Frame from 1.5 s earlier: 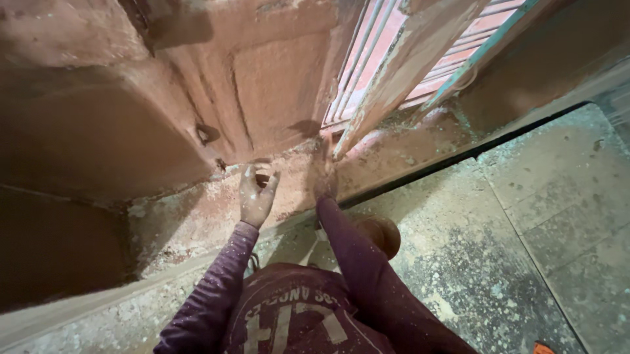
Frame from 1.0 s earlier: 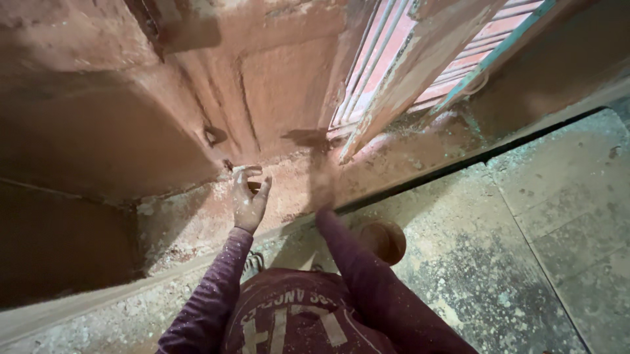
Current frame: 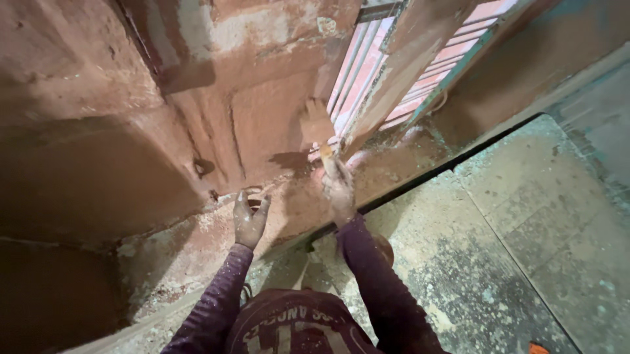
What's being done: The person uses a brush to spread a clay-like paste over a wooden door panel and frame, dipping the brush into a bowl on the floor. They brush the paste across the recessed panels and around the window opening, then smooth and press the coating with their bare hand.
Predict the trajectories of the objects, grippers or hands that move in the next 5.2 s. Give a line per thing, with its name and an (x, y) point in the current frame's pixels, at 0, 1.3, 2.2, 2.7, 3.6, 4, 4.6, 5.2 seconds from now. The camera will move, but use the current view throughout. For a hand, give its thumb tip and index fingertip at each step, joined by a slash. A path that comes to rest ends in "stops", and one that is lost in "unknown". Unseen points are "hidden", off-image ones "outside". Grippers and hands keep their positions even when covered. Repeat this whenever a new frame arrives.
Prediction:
wide paintbrush with orange handle: (324, 145) (375, 67) (358, 91) (360, 78) (356, 77) (330, 73) (259, 86) (264, 99)
left hand: (268, 197)/(259, 192) (275, 196)/(269, 190) (276, 193)/(271, 189) (284, 192)/(278, 188) (284, 195)/(278, 192) (282, 187)/(278, 181) (254, 161)/(257, 149) (264, 127)/(276, 126)
right hand: (327, 164)/(323, 163) (387, 110)/(387, 77) (385, 108)/(375, 90) (381, 102)/(375, 79) (385, 99)/(381, 79) (349, 112)/(349, 86) (284, 122)/(287, 85) (275, 163)/(293, 123)

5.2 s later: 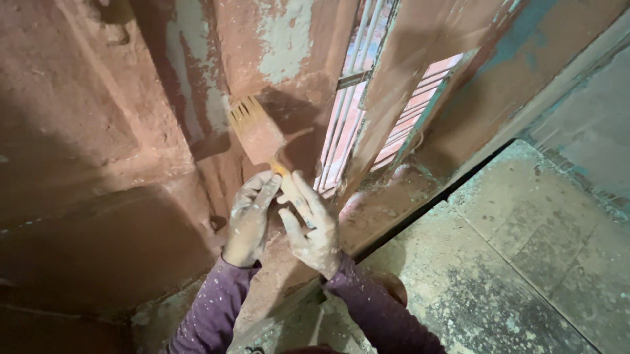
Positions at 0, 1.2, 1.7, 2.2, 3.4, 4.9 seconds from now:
wide paintbrush with orange handle: (274, 160) (296, 140) (290, 139) (288, 139) (250, 158) (352, 124)
left hand: (275, 182)/(285, 180) (222, 215)/(237, 209) (211, 237)/(224, 230) (217, 246)/(230, 238) (208, 295)/(216, 286) (251, 229)/(235, 199)
right hand: (288, 212)/(299, 176) (310, 171)/(307, 154) (299, 166)/(302, 149) (291, 167)/(296, 157) (271, 179)/(273, 174) (332, 159)/(333, 152)

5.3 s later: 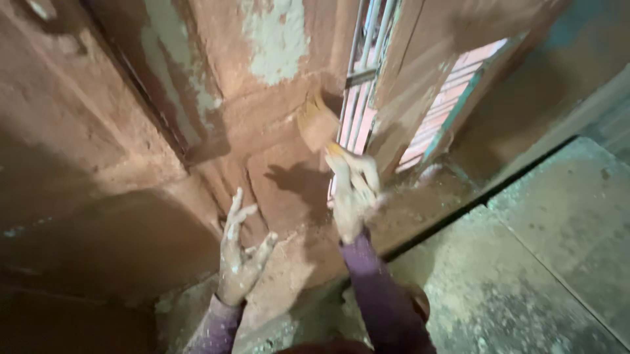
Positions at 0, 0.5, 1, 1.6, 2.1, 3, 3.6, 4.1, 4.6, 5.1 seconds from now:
wide paintbrush with orange handle: (330, 144) (348, 128) (348, 123) (348, 128) (358, 124) (363, 113) (365, 114) (371, 119) (297, 152) (336, 144)
left hand: (272, 234)/(257, 209) (289, 232)/(271, 209) (292, 230)/(273, 208) (283, 231)/(265, 208) (270, 241)/(255, 217) (245, 257)/(235, 233) (258, 260)/(247, 235) (268, 258)/(253, 236) (275, 259)/(259, 237) (257, 254)/(245, 231)
right hand: (343, 159)/(346, 155) (358, 148)/(362, 143) (368, 142)/(373, 137) (371, 145)/(372, 141) (362, 154)/(364, 151) (348, 139)/(351, 134) (344, 143)/(350, 139) (367, 139)/(370, 138) (321, 162)/(330, 172) (334, 168)/(341, 175)

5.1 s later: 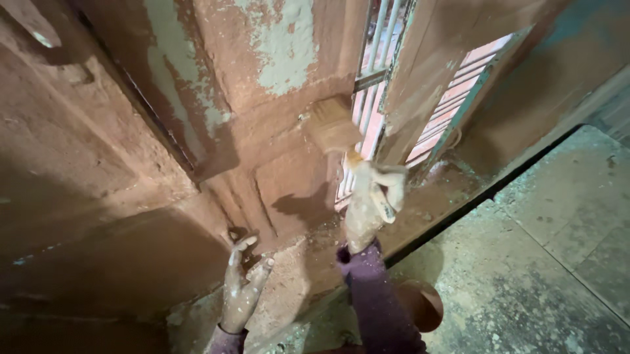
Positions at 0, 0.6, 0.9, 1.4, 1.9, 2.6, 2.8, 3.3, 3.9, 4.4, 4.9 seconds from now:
wide paintbrush with orange handle: (348, 150) (337, 149) (325, 151) (343, 150) (348, 134) (308, 160) (305, 156) (352, 133) (345, 145) (339, 169) (327, 145)
left hand: (269, 264)/(255, 241) (267, 264)/(256, 240) (269, 266)/(258, 241) (276, 258)/(265, 233) (280, 260)/(268, 238) (284, 257)/(271, 236) (279, 260)/(266, 239) (271, 265)/(261, 243) (265, 270)/(257, 247) (271, 272)/(263, 248) (280, 274)/(275, 252)
right hand: (347, 176)/(355, 183) (361, 161)/(360, 164) (349, 165)/(350, 164) (349, 161)/(354, 162) (350, 151)/(361, 154) (328, 171)/(334, 168) (314, 179)/(321, 175) (343, 167)/(354, 164) (347, 177)/(351, 175) (341, 174)/(347, 175) (322, 170)/(326, 171)

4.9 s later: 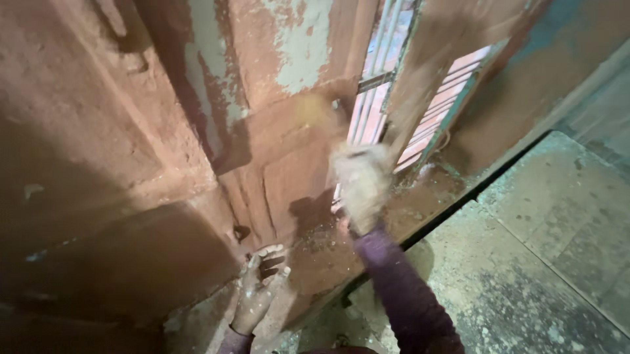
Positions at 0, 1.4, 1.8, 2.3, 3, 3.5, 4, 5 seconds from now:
wide paintbrush with orange handle: (338, 141) (395, 111) (396, 118) (386, 111) (338, 131) (251, 192) (249, 212) (351, 281)
left hand: (284, 272)/(277, 251) (269, 273)/(260, 254) (270, 277)/(264, 258) (266, 280)/(260, 261) (287, 276)/(284, 257) (273, 277)/(265, 260) (274, 281)/(268, 263) (359, 291)/(364, 303)
right hand: (333, 164)/(337, 165) (386, 141)/(389, 142) (394, 143)/(396, 146) (384, 129)/(387, 134) (325, 156)/(337, 161) (264, 200)/(269, 200) (256, 220)/(263, 218) (360, 320)/(368, 304)

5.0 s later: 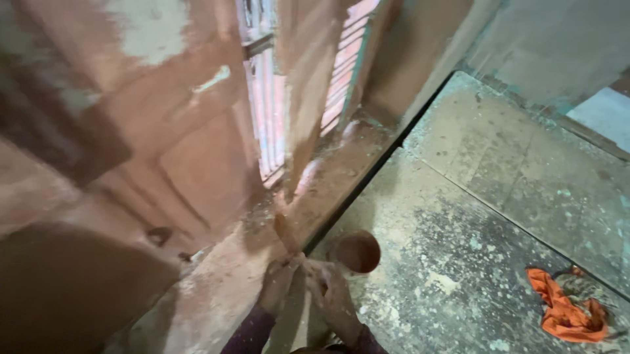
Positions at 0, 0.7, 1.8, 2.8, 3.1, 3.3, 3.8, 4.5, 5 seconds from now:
wide paintbrush with orange handle: (292, 248) (369, 262) (360, 265) (387, 278) (382, 280) (390, 284) (372, 277) (281, 233) (235, 189)
left hand: (301, 255)/(309, 264) (360, 268)/(354, 267) (344, 276)/(339, 265) (360, 283)/(358, 252) (355, 282)/(354, 252) (352, 281)/(348, 253) (332, 291)/(321, 279) (293, 249)/(293, 251) (214, 239)/(216, 221)
right hand: (307, 281)/(312, 265) (366, 259)/(368, 269) (359, 258)/(356, 254) (397, 292)/(395, 281) (387, 290)/(382, 282) (398, 294)/(394, 281) (364, 253)/(361, 240) (299, 271)/(301, 254) (249, 219)/(247, 187)

